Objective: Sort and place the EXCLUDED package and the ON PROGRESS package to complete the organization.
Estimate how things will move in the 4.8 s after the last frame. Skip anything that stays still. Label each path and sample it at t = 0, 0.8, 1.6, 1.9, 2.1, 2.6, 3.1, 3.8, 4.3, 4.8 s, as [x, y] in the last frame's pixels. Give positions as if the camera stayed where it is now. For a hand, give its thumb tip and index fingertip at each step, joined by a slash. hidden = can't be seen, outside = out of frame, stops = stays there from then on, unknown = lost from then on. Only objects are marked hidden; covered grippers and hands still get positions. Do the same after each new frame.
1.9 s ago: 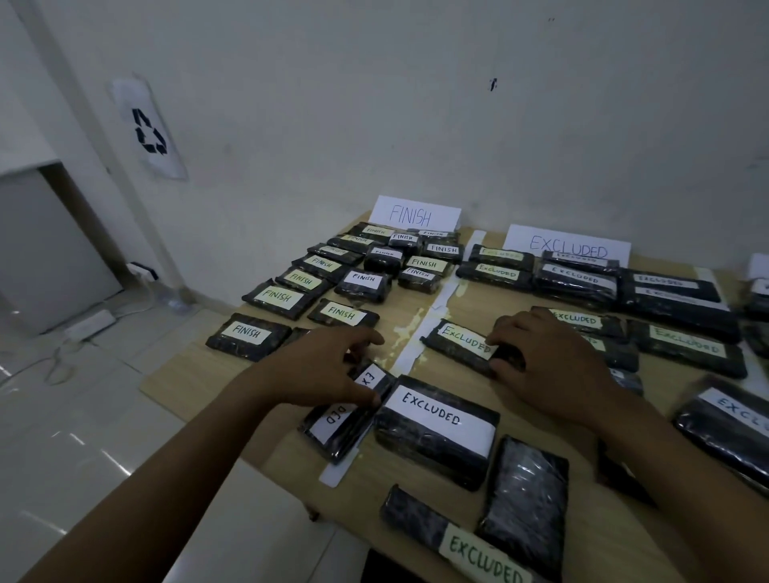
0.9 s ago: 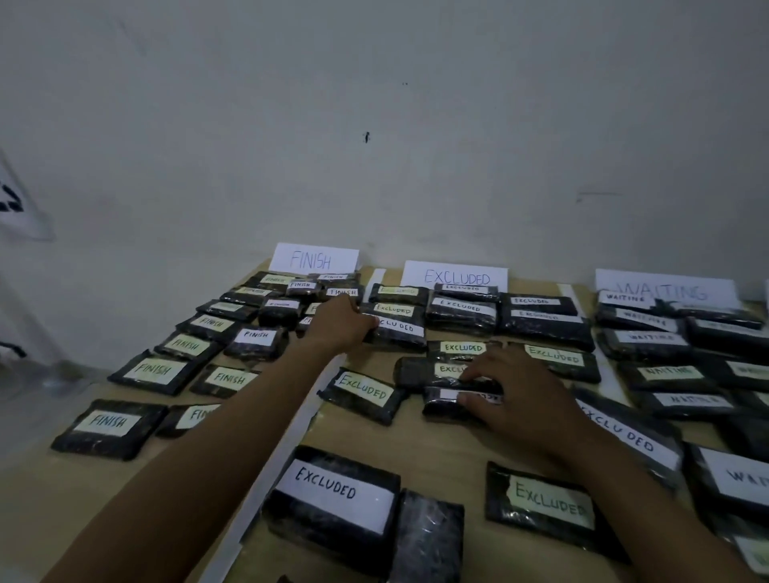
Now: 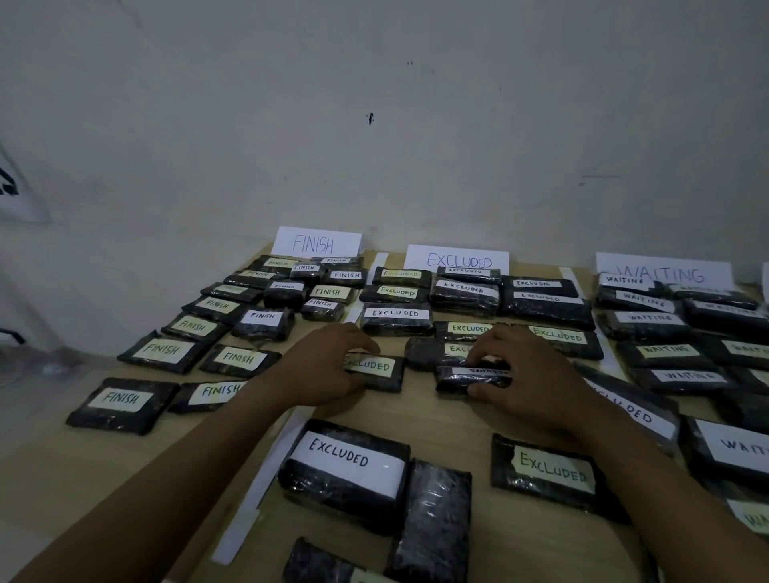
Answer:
thick black package, wide white EXCLUDED label: [346, 471] [354, 467] [367, 414] [368, 414] [369, 414] [337, 406] stops
black package, white ON PROGRESS label: [434, 522] [434, 522] [476, 420] [474, 423] [484, 435] [757, 430] outside outside hidden hidden
left hand: [370, 375]/[380, 344] [353, 514]/[392, 417] [394, 417]/[395, 385] [393, 416]/[394, 384] [386, 418]/[391, 388] [602, 429]/[609, 412] outside outside [612, 468]/[617, 451] [481, 442]/[488, 423]
right hand: [465, 386]/[466, 363] [435, 457]/[428, 437] [491, 395]/[472, 391] [486, 419]/[481, 383] [499, 450]/[464, 371] [754, 427]/[762, 373] unknown

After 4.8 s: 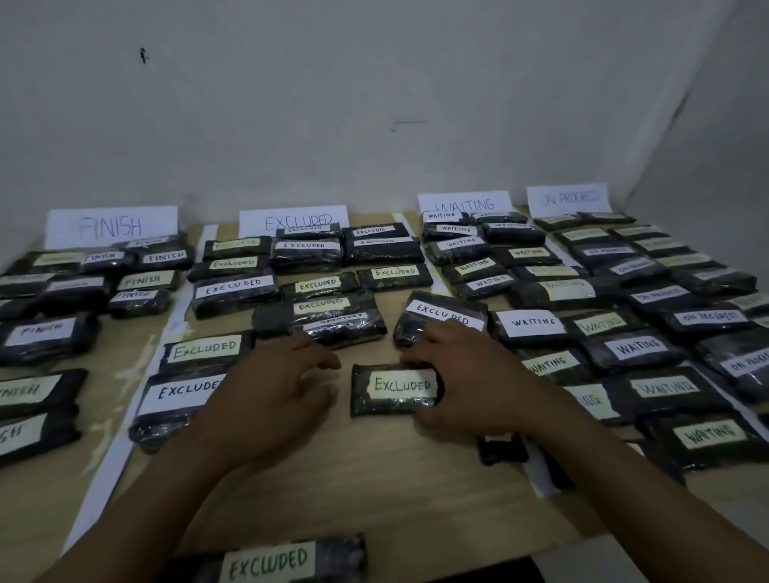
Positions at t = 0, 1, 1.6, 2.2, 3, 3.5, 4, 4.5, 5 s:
long narrow black package, yellow EXCLUDED label: [264, 563] [264, 563] [264, 563] [264, 563] [264, 563] [279, 544] [356, 436] [357, 432] [357, 430]
flat black package, yellow EXCLUDED label: [399, 389] [356, 389] [355, 388] [354, 389] [350, 391] [350, 391] [350, 391] [349, 390] [356, 390]
large square black package, white EXCLUDED label: [442, 321] [425, 326] [420, 319] stops
slim black package, yellow EXCLUDED label: [500, 440] [500, 440] [500, 440] [449, 377] [444, 377] [444, 377] [444, 377] [444, 377] [436, 379]
left hand: [337, 384]/[344, 365] [336, 384]/[338, 361] [340, 388]/[341, 366] [332, 380]/[337, 361] [325, 364]/[333, 355] [322, 361]/[330, 352] [327, 364]/[334, 353] [322, 369]/[334, 361] [328, 394]/[330, 396]
right hand: [409, 408]/[392, 347] [432, 360]/[409, 286] [478, 377]/[425, 340] [450, 392]/[436, 359] [316, 580]/[305, 484] [318, 546]/[302, 507] [388, 447]/[377, 414] [391, 440]/[376, 401] [421, 385]/[429, 390]

